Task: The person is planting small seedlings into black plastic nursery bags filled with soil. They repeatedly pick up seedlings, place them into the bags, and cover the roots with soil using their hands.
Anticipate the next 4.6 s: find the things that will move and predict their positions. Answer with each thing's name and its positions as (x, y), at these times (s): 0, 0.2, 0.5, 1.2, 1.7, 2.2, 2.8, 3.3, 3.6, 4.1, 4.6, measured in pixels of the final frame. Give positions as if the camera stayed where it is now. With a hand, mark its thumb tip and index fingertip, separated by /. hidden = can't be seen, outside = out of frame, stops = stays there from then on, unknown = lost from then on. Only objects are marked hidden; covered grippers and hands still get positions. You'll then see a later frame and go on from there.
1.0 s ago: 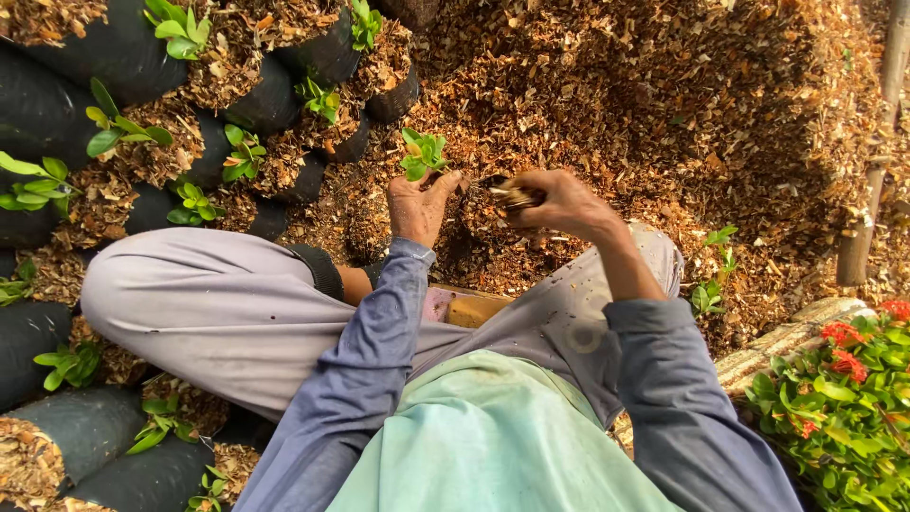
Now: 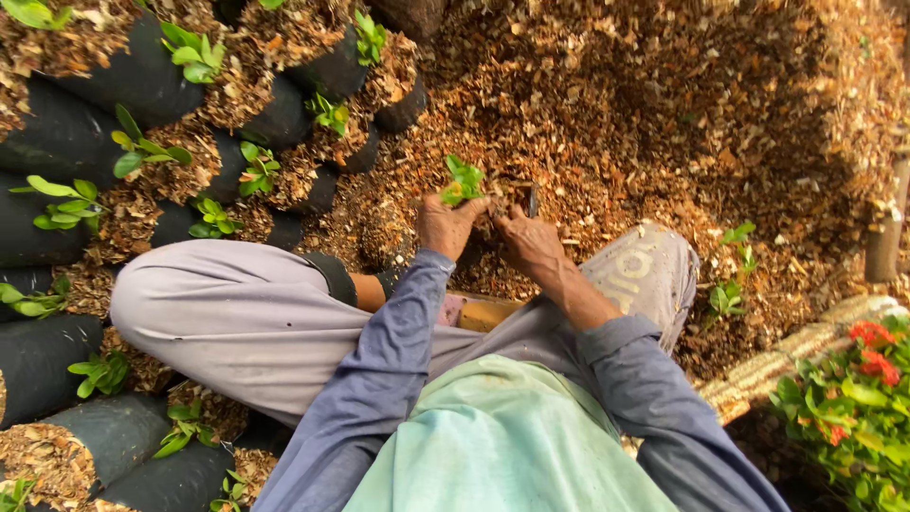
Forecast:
small green seedling: (462, 181) (469, 186) (475, 187) (511, 210) (505, 216) (509, 232) (516, 233) (510, 211) (508, 202) (510, 188) (498, 217)
black plastic nursery bag: (505, 213) (506, 213) (500, 212) (516, 214) (515, 216) (517, 210) (514, 219) (513, 218) (513, 219) (513, 220) (495, 230)
handful of wood-chip soil: hidden hidden hidden hidden hidden (563, 158) (511, 189) hidden hidden hidden hidden
handful of wood-chip soil: hidden hidden hidden hidden hidden hidden hidden hidden (585, 203) (548, 195) hidden
left hand: (485, 199)/(477, 190) (489, 200)/(481, 190) (489, 194)/(486, 188) (499, 215)/(508, 210) (506, 220)/(504, 220) (503, 217)/(506, 215) (498, 214)/(503, 218) (496, 216)/(501, 200) (501, 211)/(501, 205) (497, 204)/(500, 201) (493, 189)/(493, 178)
right hand: (506, 241)/(502, 219) (501, 241)/(509, 233) (511, 232)/(513, 210) (516, 224)/(520, 221) (702, 168)/(718, 153) (563, 172)/(566, 141) (512, 194)/(498, 185) (531, 181)/(517, 153) (583, 201)/(589, 193) (547, 203)/(555, 179) (517, 224)/(524, 190)

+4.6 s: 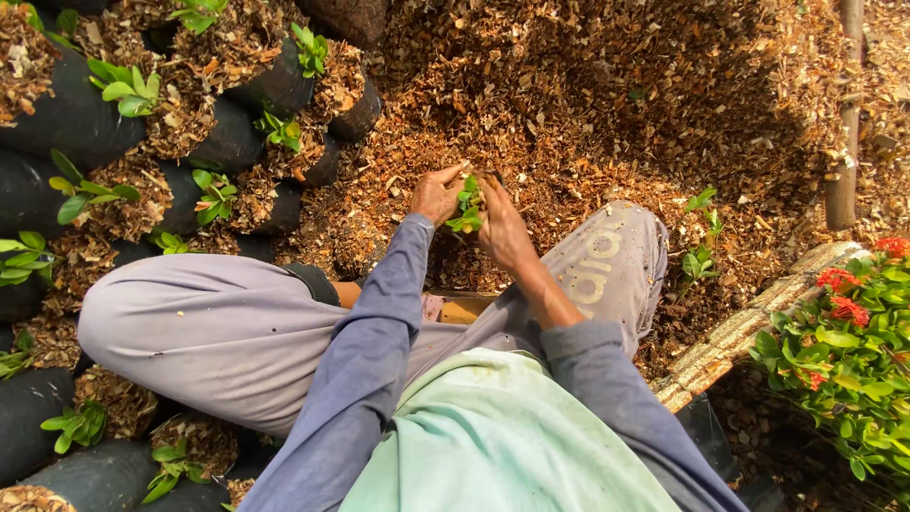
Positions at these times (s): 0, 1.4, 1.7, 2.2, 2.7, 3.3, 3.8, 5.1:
small green seedling: (468, 208) (477, 193) (471, 195) (462, 205) (460, 205) (464, 209) (474, 220) (460, 165)
black plastic nursery bag: (466, 220) (464, 215) (461, 219) (460, 221) (454, 219) (457, 225) (462, 229) (470, 195)
left hand: (460, 181)/(459, 170) (460, 168)/(465, 172) (460, 167)/(469, 165) (464, 177)/(470, 176) (453, 178)/(463, 175) (437, 184)/(440, 194) (454, 194)/(455, 179) (467, 179)/(443, 145)
right hand: (485, 211)/(488, 177) (483, 204)/(476, 199) (477, 215)/(476, 207) (474, 217)/(478, 192) (473, 223)/(470, 214) (481, 213)/(483, 199) (492, 203)/(493, 203) (519, 196)/(510, 189)

